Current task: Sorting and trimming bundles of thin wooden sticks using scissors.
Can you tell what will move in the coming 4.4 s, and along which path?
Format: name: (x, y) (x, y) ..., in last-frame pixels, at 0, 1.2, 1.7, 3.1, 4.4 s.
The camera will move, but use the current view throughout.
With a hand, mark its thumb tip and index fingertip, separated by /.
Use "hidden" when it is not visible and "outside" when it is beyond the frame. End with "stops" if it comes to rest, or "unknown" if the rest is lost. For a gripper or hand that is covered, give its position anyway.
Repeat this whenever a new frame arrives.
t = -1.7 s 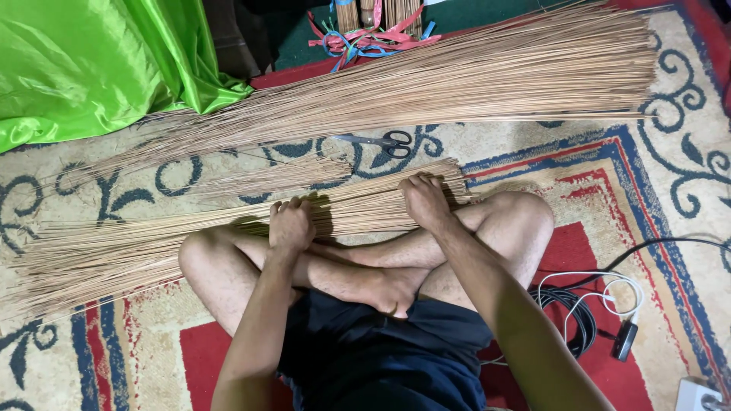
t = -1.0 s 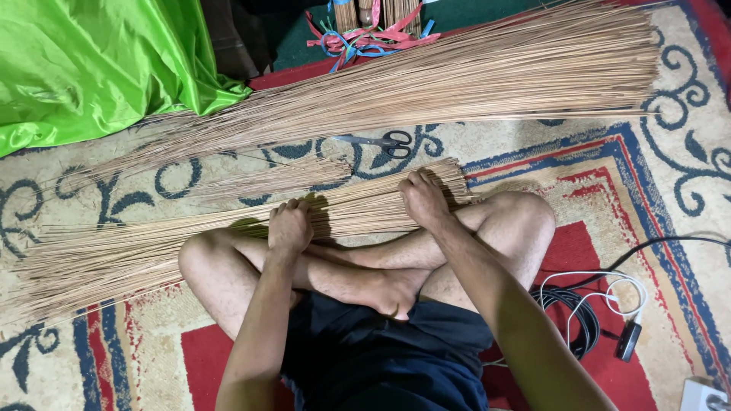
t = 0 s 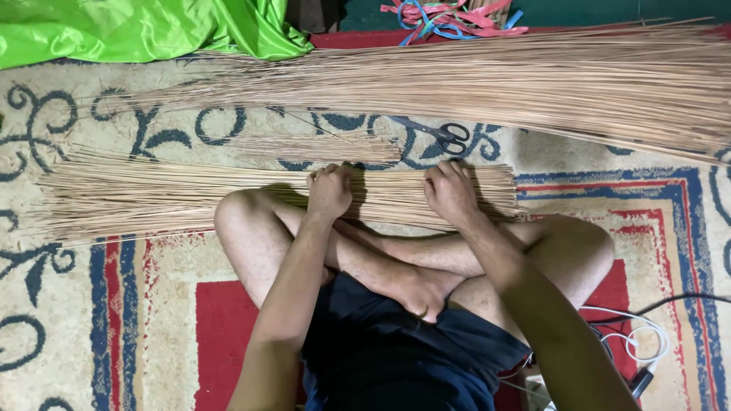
black-handled scissors: (437, 134) (437, 134) (469, 143) (451, 146) (451, 146)
left hand: (346, 183)/(351, 174) (324, 161)/(332, 153) (333, 173)/(335, 167) (335, 179)/(331, 168) (357, 159)/(362, 145)
right hand: (424, 184)/(427, 179) (393, 136)/(394, 131) (437, 145)/(435, 137) (401, 127)/(403, 120) (401, 127)/(405, 127)

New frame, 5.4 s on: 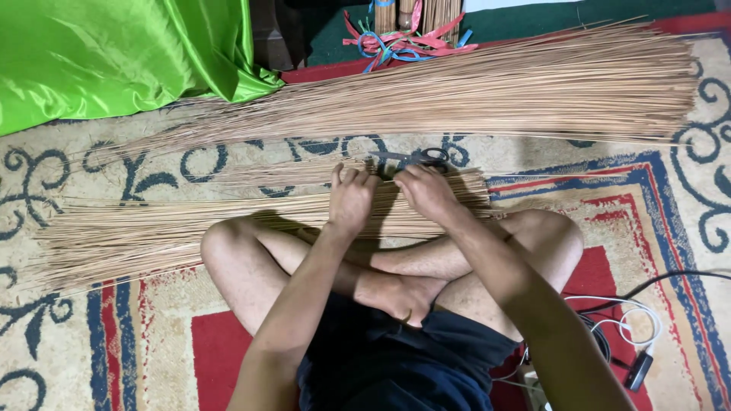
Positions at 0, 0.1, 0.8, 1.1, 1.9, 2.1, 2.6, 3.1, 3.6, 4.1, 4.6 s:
few long thin wooden sticks: (386, 180) (387, 181) (388, 183) (382, 183) (371, 187) (369, 186) (366, 188) (367, 186) (365, 183) (361, 183) (387, 191)
left hand: (374, 186)/(376, 184) (380, 188)/(380, 188) (370, 193)/(371, 190) (364, 198)/(365, 197) (349, 200)/(349, 200) (347, 201)/(349, 200) (340, 195)/(347, 192) (336, 199)/(344, 192) (332, 196)/(335, 192) (335, 194)/(339, 194) (370, 209)/(375, 204)
right hand: (398, 186)/(397, 183) (391, 188)/(392, 186) (405, 195)/(406, 195) (425, 197)/(424, 196) (471, 195)/(467, 190) (472, 197)/(468, 195) (483, 178)/(483, 165) (475, 163)/(496, 149) (487, 159)/(506, 146) (497, 163)/(534, 160) (398, 203)/(397, 199)

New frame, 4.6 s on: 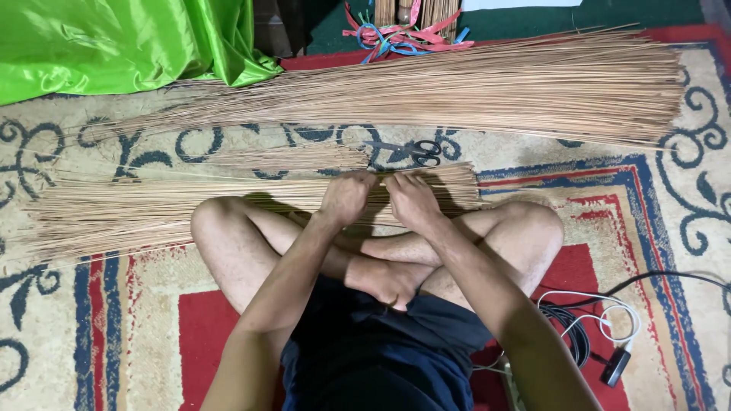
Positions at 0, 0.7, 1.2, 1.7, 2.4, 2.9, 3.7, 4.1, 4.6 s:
few long thin wooden sticks: (380, 179) (428, 187) (463, 184) (514, 192) (503, 209) (504, 206) (476, 206) (471, 204) (453, 199)
left hand: (363, 195)/(368, 191) (366, 186)/(369, 188) (342, 187)/(342, 190) (343, 188)/(345, 189) (352, 197)/(357, 198) (337, 188)/(338, 190) (331, 174)/(324, 166) (327, 174)/(331, 165) (334, 171)/(335, 159)
right hand: (391, 192)/(390, 188) (394, 189)/(393, 189) (422, 189)/(418, 184) (431, 190)/(428, 187) (383, 202)/(383, 203) (386, 196)/(384, 198) (357, 180)/(353, 188) (389, 158)/(387, 160) (431, 161)/(432, 150)

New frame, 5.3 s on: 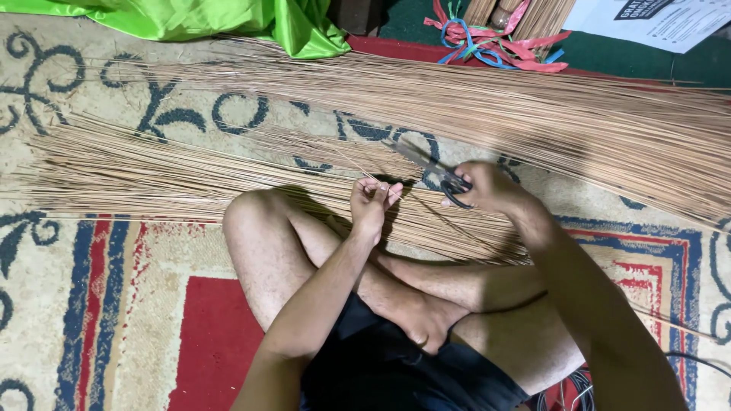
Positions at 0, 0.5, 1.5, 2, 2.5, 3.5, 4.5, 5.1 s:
black-handled scissors: (439, 171) (432, 181) (425, 181) (413, 178) (407, 176) (453, 163) (458, 167) (458, 167)
few long thin wooden sticks: (497, 253) (493, 255) (493, 253) (491, 251) (490, 252) (500, 251) (529, 237) (426, 197)
left hand: (384, 184)/(377, 180) (384, 184)/(378, 181) (384, 184)/(379, 182) (385, 185)/(379, 182) (385, 185)/(379, 184) (381, 186)/(380, 179) (362, 171)/(337, 145) (337, 186)/(340, 184)
right hand: (451, 197)/(453, 181) (450, 202)/(466, 188) (444, 199)/(462, 190) (426, 200)/(441, 185) (417, 194)/(436, 182) (471, 181)/(475, 169) (454, 213)/(451, 210) (493, 226)/(485, 224)

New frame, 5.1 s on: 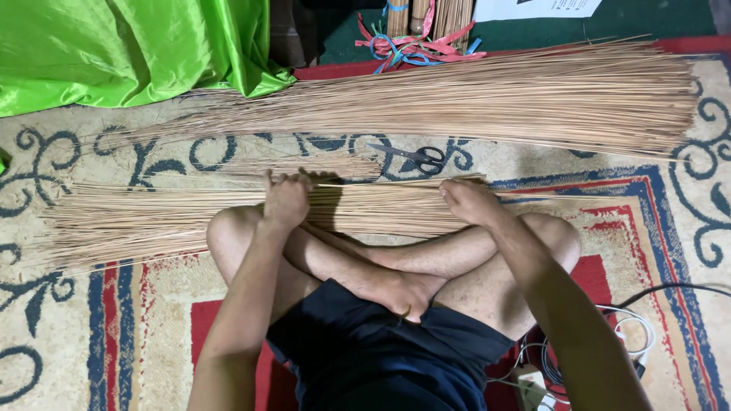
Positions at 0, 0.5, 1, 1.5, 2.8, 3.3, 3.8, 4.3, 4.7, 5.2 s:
few long thin wooden sticks: (383, 185) (331, 195) (339, 188) hidden hidden hidden hidden hidden hidden hidden
left hand: (303, 193)/(306, 192) (371, 208)/(379, 197) (329, 214)/(331, 202) (328, 216)/(330, 206) (346, 206)/(342, 191) stops
right hand: (447, 197)/(442, 198) (400, 202)/(398, 202) (429, 199)/(426, 193) (425, 202)/(426, 199) (460, 181)/(455, 179) (458, 182)/(454, 178) (459, 182)/(456, 181) (463, 179)/(462, 180) (492, 172)/(488, 174) (481, 171)/(476, 173)

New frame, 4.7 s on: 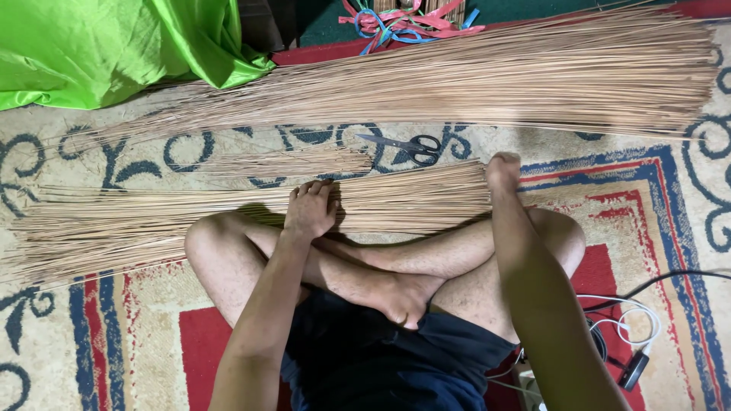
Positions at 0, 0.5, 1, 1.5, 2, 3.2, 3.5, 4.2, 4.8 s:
left hand: (336, 204)/(331, 188) (337, 205)/(331, 188) (337, 201)/(324, 187) (313, 182)/(300, 180) (295, 183)/(279, 178) (241, 168)/(220, 171) (241, 149)/(224, 145) (242, 149)/(222, 141) (265, 152)/(253, 131)
right hand: (494, 160)/(490, 161) (483, 159)/(477, 161) (451, 165)/(456, 162) (448, 167)/(458, 162) (443, 168)/(453, 161) (438, 167)/(450, 162) (438, 167)/(450, 162) (439, 168)/(452, 164) (300, 178)/(298, 155)

